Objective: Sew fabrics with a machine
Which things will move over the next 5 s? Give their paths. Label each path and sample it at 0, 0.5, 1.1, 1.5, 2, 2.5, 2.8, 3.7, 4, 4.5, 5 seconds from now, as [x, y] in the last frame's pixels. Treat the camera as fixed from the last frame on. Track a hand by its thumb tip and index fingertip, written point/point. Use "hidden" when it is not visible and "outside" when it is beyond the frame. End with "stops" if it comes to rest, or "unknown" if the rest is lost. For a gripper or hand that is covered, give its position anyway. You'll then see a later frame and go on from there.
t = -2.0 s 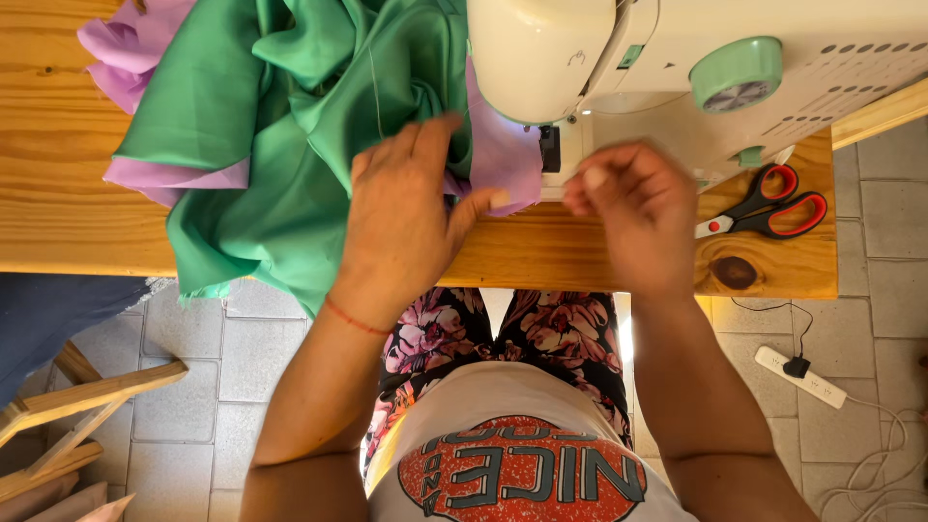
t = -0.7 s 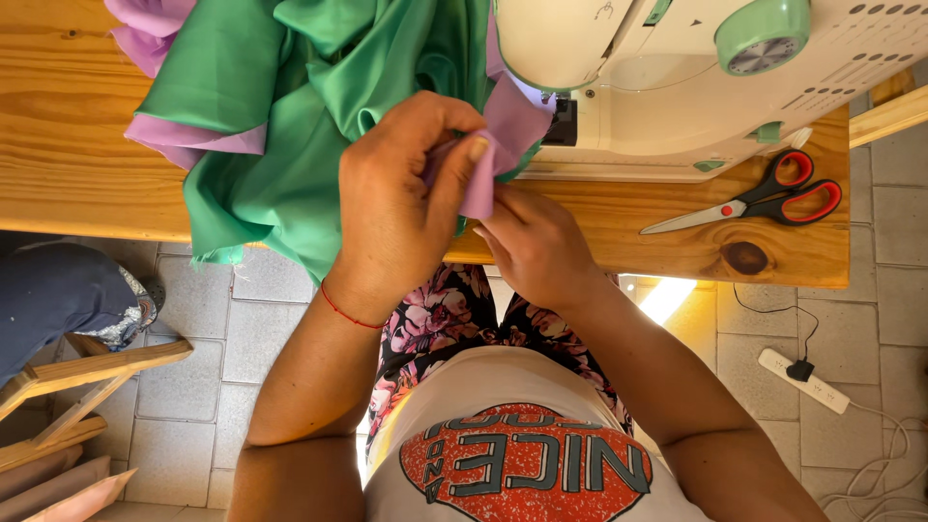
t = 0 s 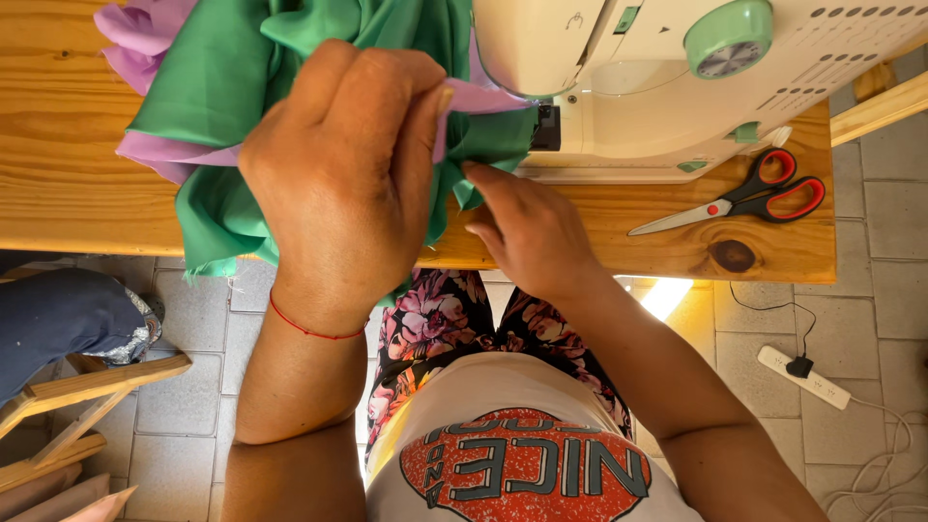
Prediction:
green satin fabric: [268, 90] [303, 104] [302, 108] [299, 102] [337, 132] [335, 128] [334, 119] [337, 111] [337, 113] [335, 133] [331, 129]
lilac fabric: [476, 99] [484, 112] [485, 104] [480, 102] [493, 174] [504, 136] [516, 136] [514, 123] [512, 117] [504, 120] [504, 119]
left hand: [434, 76]/[432, 87] [459, 136]/[449, 153] [468, 132]/[461, 140] [453, 120]/[446, 135] [454, 307]/[477, 309] [480, 192]/[495, 183] [529, 188]/[514, 149] [520, 151]/[517, 152] [524, 177]/[526, 166] [515, 182]/[523, 168] [517, 177]/[517, 177]
right hand: [468, 219]/[467, 171] [537, 230]/[541, 206] [471, 234]/[475, 204] [468, 202]/[460, 207] [561, 232]/[552, 224] [530, 183]/[517, 194] [494, 222]/[489, 208] [490, 237]/[480, 209] [485, 230]/[473, 219] [486, 228]/[473, 212] [492, 235]/[481, 219]

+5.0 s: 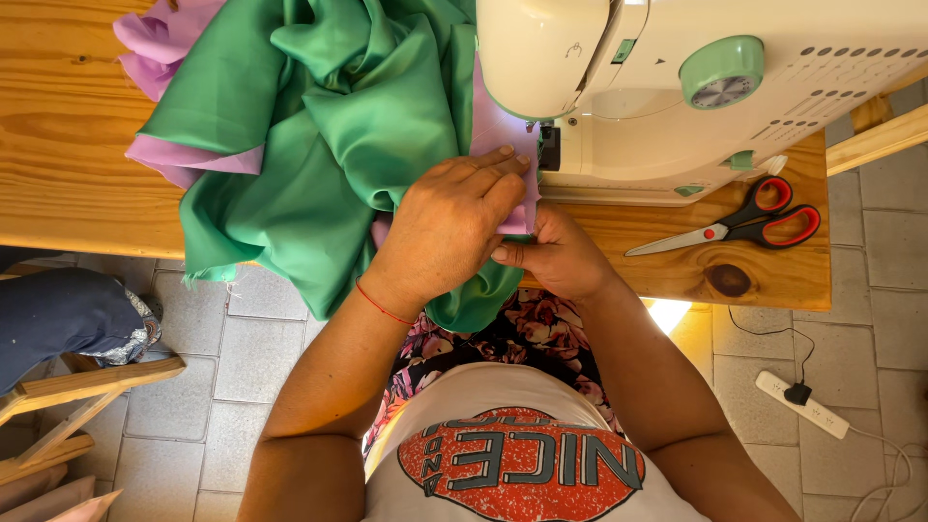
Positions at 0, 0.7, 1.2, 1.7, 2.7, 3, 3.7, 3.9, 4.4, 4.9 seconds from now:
right hand: [491, 253]/[480, 237] [493, 253]/[479, 240] [497, 254]/[482, 241] [503, 258]/[485, 240] [507, 257]/[491, 242] [505, 253]/[487, 240] [493, 258]/[490, 249] [496, 258]/[494, 252] [501, 257]/[498, 255] [489, 248]/[504, 246]

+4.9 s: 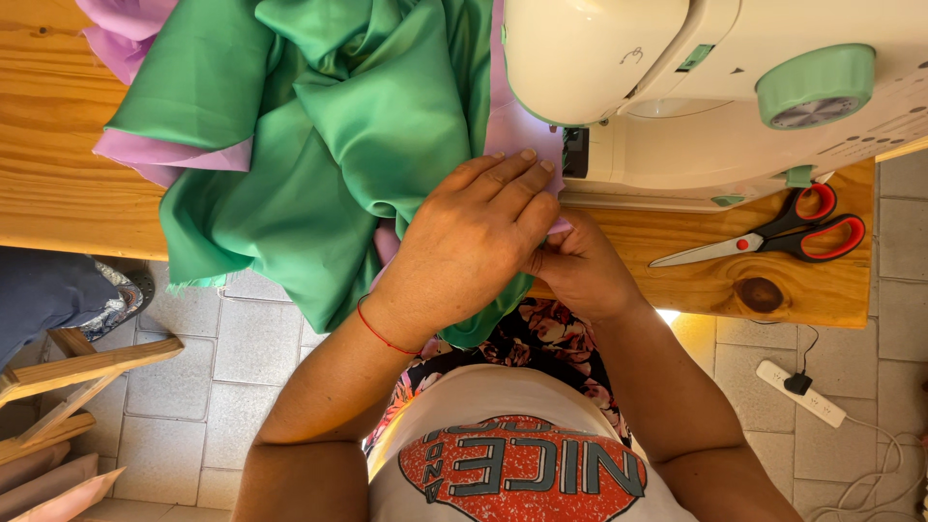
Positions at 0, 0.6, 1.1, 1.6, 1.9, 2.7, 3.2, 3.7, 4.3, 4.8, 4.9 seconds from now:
left hand: [530, 216]/[545, 199] [529, 210]/[550, 187] [533, 200]/[550, 178] [505, 208]/[516, 202] [528, 230]/[532, 229] [534, 227]/[543, 215] [528, 222]/[543, 209] [527, 219]/[547, 191] [528, 202]/[551, 172] [532, 190]/[552, 163] [531, 190]/[553, 159]
right hand: [503, 256]/[519, 254] [507, 242]/[533, 259] [510, 240]/[548, 267] [524, 244]/[516, 240] [521, 246]/[530, 256] [517, 245]/[522, 248] [516, 245]/[518, 244] [526, 242]/[527, 252] [529, 243]/[536, 260] stops

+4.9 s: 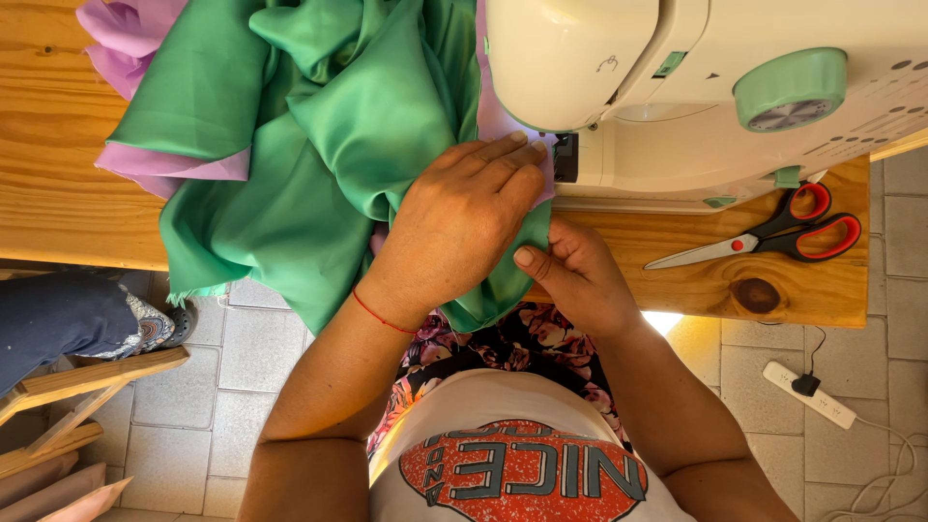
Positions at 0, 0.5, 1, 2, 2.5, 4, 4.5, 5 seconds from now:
lilac fabric: [508, 128] [516, 158] [516, 158] [517, 153] [517, 149] [515, 167] [517, 161] [518, 157]
left hand: [521, 195]/[542, 165] [533, 252]/[534, 242] [525, 258]/[529, 248] [526, 242]/[527, 239] [526, 237]/[531, 231] [520, 261]/[523, 259] [530, 262]/[536, 248] [526, 257]/[535, 240]
right hand: [518, 251]/[532, 268] [522, 258]/[539, 272] [512, 261]/[517, 266] [510, 252]/[520, 258] [511, 251]/[523, 257] [524, 274]/[531, 289] [515, 279]/[526, 282] [514, 280]/[521, 272]

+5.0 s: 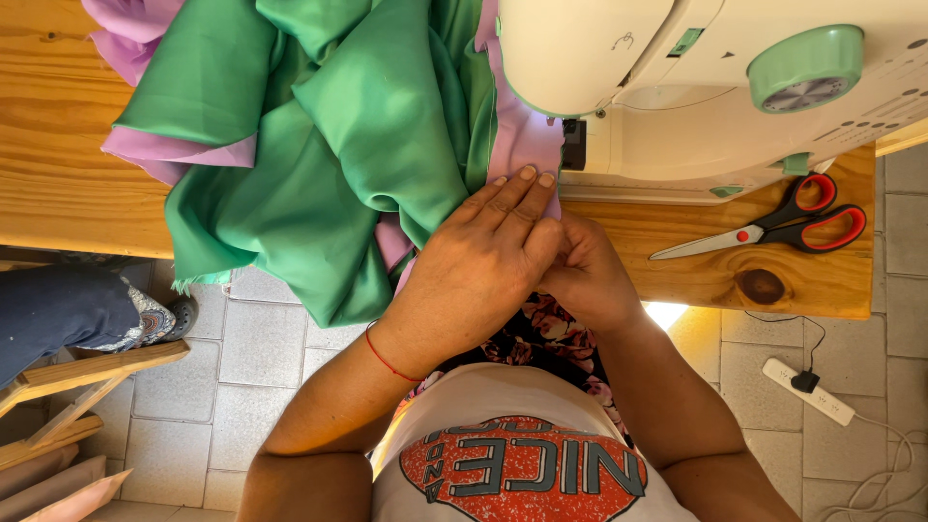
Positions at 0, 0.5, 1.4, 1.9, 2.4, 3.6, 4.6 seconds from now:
lilac fabric: [526, 144] [527, 139] [528, 135] [527, 134] [527, 146] [527, 162] [526, 166]
left hand: [534, 243]/[543, 226] [533, 237]/[539, 228] [533, 230]/[540, 215] [532, 223]/[543, 203] [523, 230]/[534, 218] [532, 256]/[531, 259] [546, 241]/[554, 227]
right hand: [520, 268]/[528, 260] [517, 262]/[536, 265] [522, 255]/[540, 258] [528, 260]/[519, 237] [564, 221]/[586, 196] [563, 233]/[573, 178] [564, 183]/[573, 151]

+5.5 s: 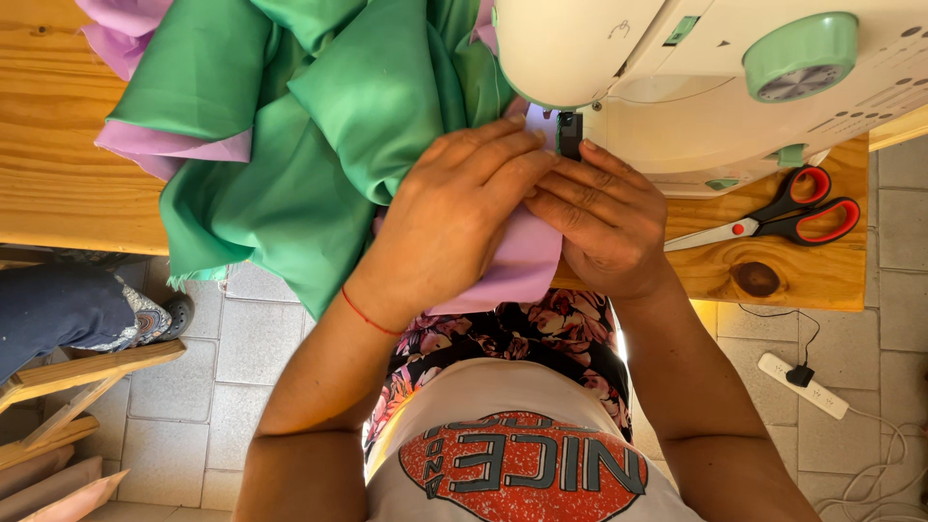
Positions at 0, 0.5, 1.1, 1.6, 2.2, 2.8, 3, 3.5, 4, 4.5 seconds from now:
lilac fabric: [522, 254] [515, 247] [514, 247] [513, 242] [513, 244] [514, 242] stops
left hand: [524, 193]/[553, 153] [516, 177]/[540, 142] [519, 173]/[541, 135] [519, 164]/[541, 128] [519, 161]/[538, 123] [516, 157]/[539, 120] [517, 171]/[541, 122] [513, 189]/[538, 148] stops
right hand: [561, 198]/[525, 194] [553, 195]/[524, 193] [554, 190]/[523, 187] [550, 185]/[520, 179] [549, 183]/[520, 181] [549, 184]/[521, 184] [562, 183]/[526, 180] [542, 211]/[530, 223] [552, 208]/[531, 216] [553, 207]/[531, 216]

